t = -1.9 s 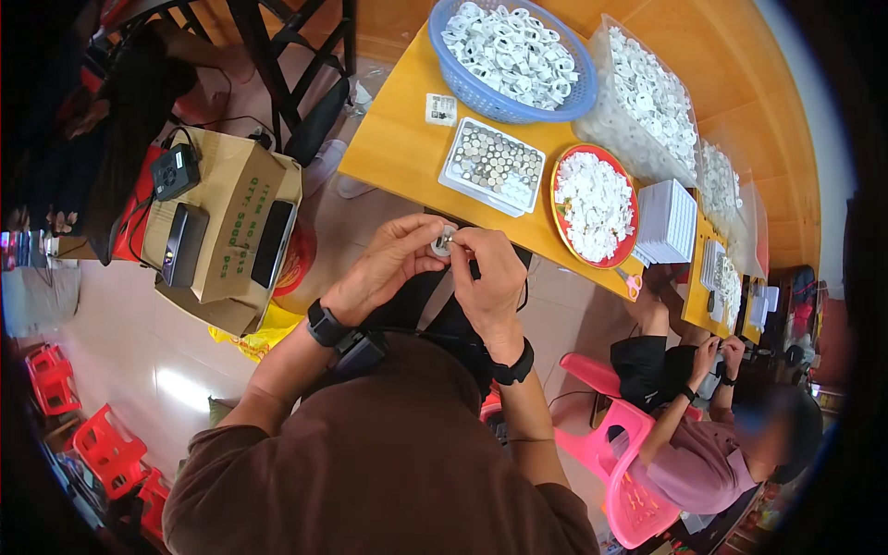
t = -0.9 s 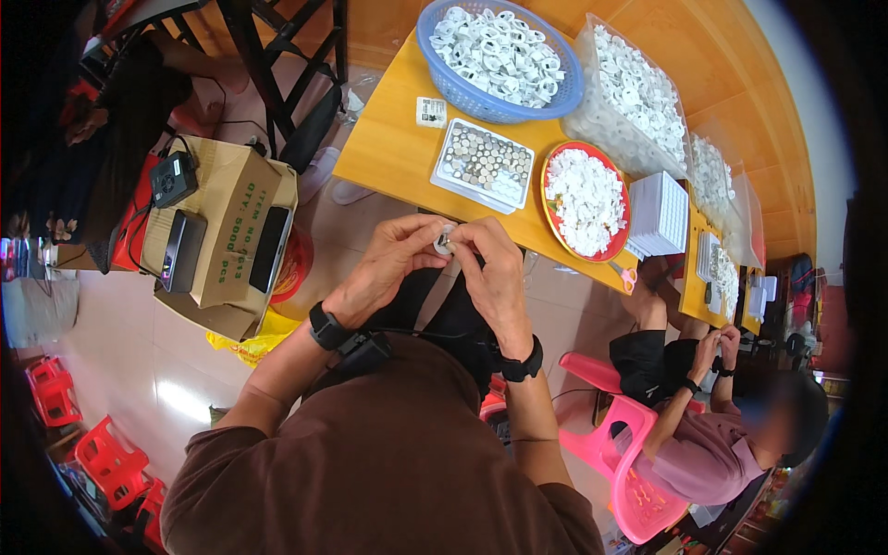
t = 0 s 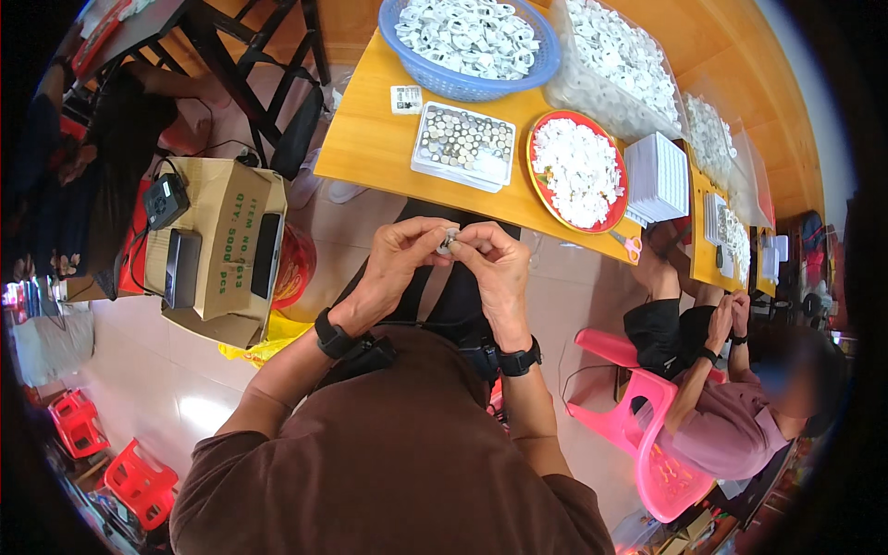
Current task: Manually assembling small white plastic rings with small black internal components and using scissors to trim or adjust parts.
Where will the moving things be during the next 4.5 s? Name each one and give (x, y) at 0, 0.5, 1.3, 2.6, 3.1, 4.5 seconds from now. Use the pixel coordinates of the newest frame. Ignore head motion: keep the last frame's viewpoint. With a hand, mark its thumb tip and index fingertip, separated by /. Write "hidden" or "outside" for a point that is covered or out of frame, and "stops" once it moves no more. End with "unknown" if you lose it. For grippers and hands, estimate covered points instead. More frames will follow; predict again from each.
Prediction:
white plastic ring housing: (448, 241) (447, 251) (445, 248) (443, 249) (443, 250) (458, 257)
small white plastic cap: hidden hidden hidden (596, 212) (579, 206) (458, 257)
left hand: (441, 232)/(455, 226) (437, 240)/(451, 238) (437, 234)/(451, 236) (433, 233)/(449, 236) (432, 234)/(448, 237) (452, 234)/(468, 241)
right hand: (453, 244)/(458, 237) (448, 249)/(459, 241) (590, 201)/(601, 195) (576, 199)/(577, 191) (584, 200)/(583, 191) (472, 256)/(467, 243)

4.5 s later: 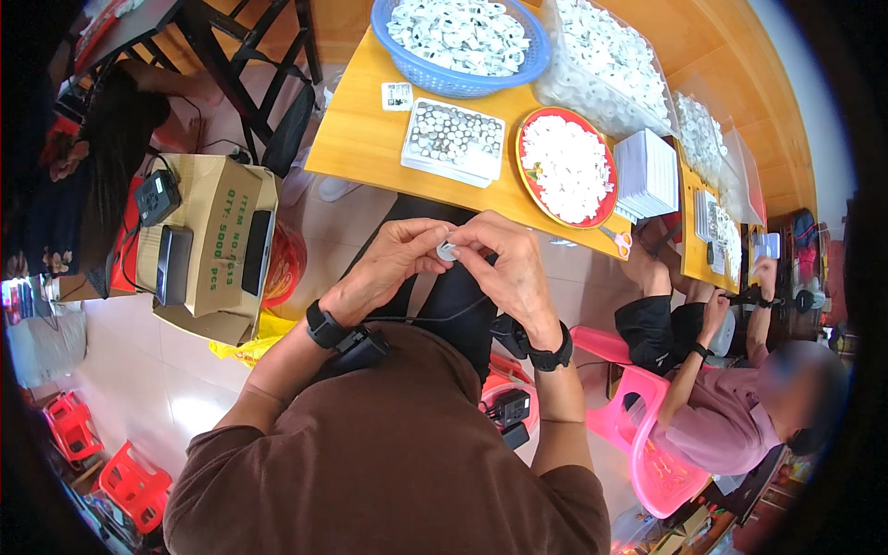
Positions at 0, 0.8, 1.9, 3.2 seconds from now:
left hand: (441, 229)/(457, 236) (447, 232)/(456, 225) (441, 245)/(452, 230) (426, 256)/(443, 236)

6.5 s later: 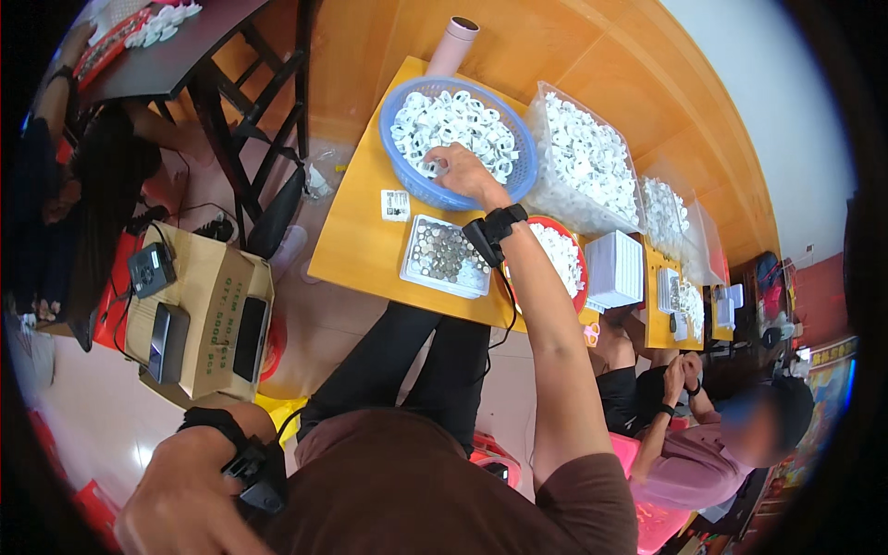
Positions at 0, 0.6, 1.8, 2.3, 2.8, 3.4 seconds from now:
white plastic ring housing: hidden (457, 159) (421, 335) (413, 330) (412, 329) (420, 326)
silver button cell battery: hidden hidden hidden hidden (475, 277) (426, 327)
right hand: (436, 183)/(429, 164) (456, 164)/(459, 156) (473, 304)/(477, 295) (482, 278)/(485, 273) (480, 278)/(484, 274) (433, 329)/(436, 324)

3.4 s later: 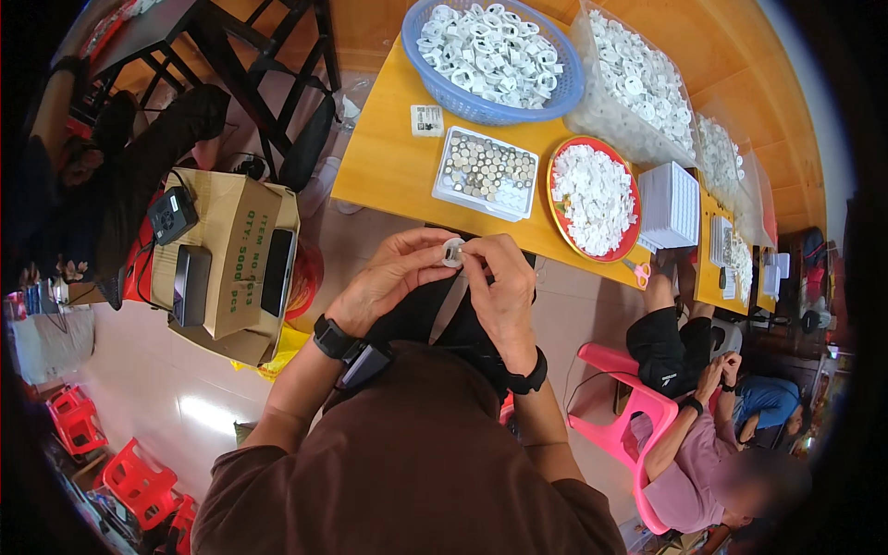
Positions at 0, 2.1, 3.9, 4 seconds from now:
white plastic ring housing: (452, 251) (454, 256) (461, 277) (463, 277)
silver button cell battery: (459, 251) (455, 256) (461, 277) (463, 277)
right hand: (467, 255)/(470, 249) (467, 260)/(469, 252) (475, 271)/(483, 266) (490, 261)/(498, 256)

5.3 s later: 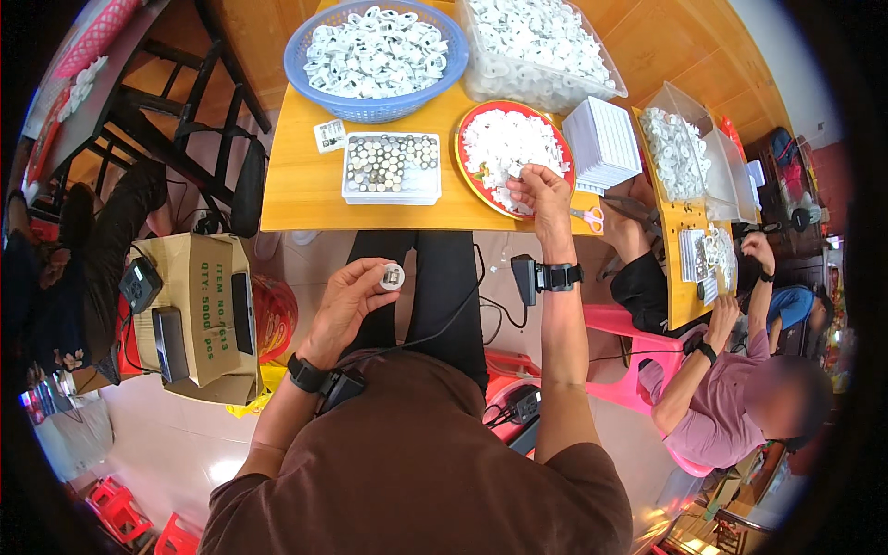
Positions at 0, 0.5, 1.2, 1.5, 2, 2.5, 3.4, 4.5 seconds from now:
small white plastic cap: (515, 171) (454, 215) (395, 275) (395, 280) (386, 274) (378, 269) (393, 265) (397, 275)
left hand: (379, 267)/(390, 264) (381, 258)/(395, 254) (383, 261)/(397, 255) (387, 263)/(401, 258) (361, 269)/(369, 257) (373, 264)/(375, 258) (383, 260)/(395, 247) (394, 275)/(397, 267)
right hand: (523, 169)/(520, 168) (466, 212)/(460, 208) (409, 274)/(403, 262) (408, 276)/(404, 267) (380, 281)/(372, 267) (387, 269)/(393, 267) (404, 267)/(405, 257) (399, 275)/(406, 271)

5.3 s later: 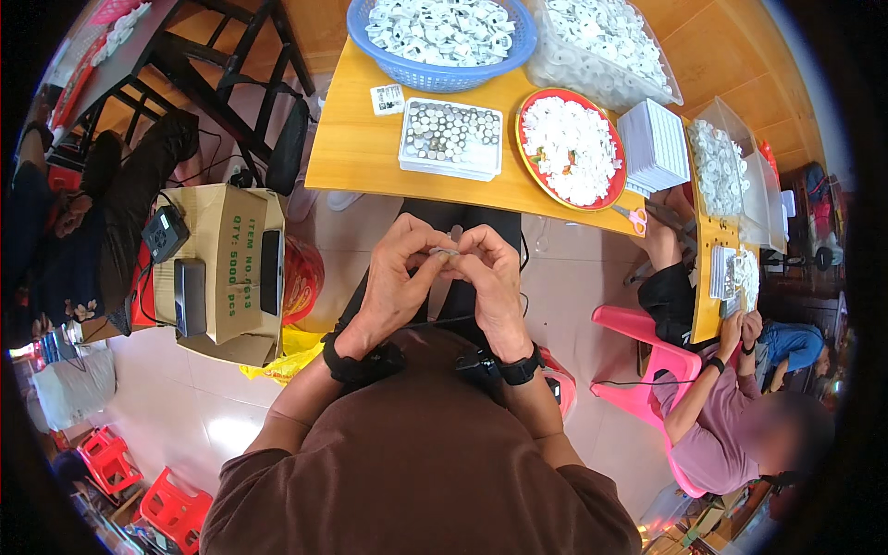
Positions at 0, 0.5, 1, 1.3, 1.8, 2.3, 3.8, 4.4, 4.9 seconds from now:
white plastic ring housing: (445, 254) (444, 253) (442, 256) (440, 254) (439, 250) (452, 256) (459, 237) (456, 229) (451, 228)
small white plastic cap: hidden hidden hidden (440, 254) (439, 249) (452, 256) (459, 236) hidden hidden
left hand: (443, 254)/(452, 244) (441, 255)/(450, 245) (439, 257)/(450, 251) (440, 251)/(444, 245) (441, 254)/(445, 243) (439, 260)/(452, 238) (448, 248)/(454, 220) stops
right hand: (452, 253)/(459, 251) (453, 258)/(459, 254) (448, 259)/(457, 257) (445, 256)/(449, 252) (445, 253)/(449, 248) (460, 253)/(458, 244) (470, 243)/(477, 230) (461, 240)/(467, 220) (450, 235)/(459, 225)

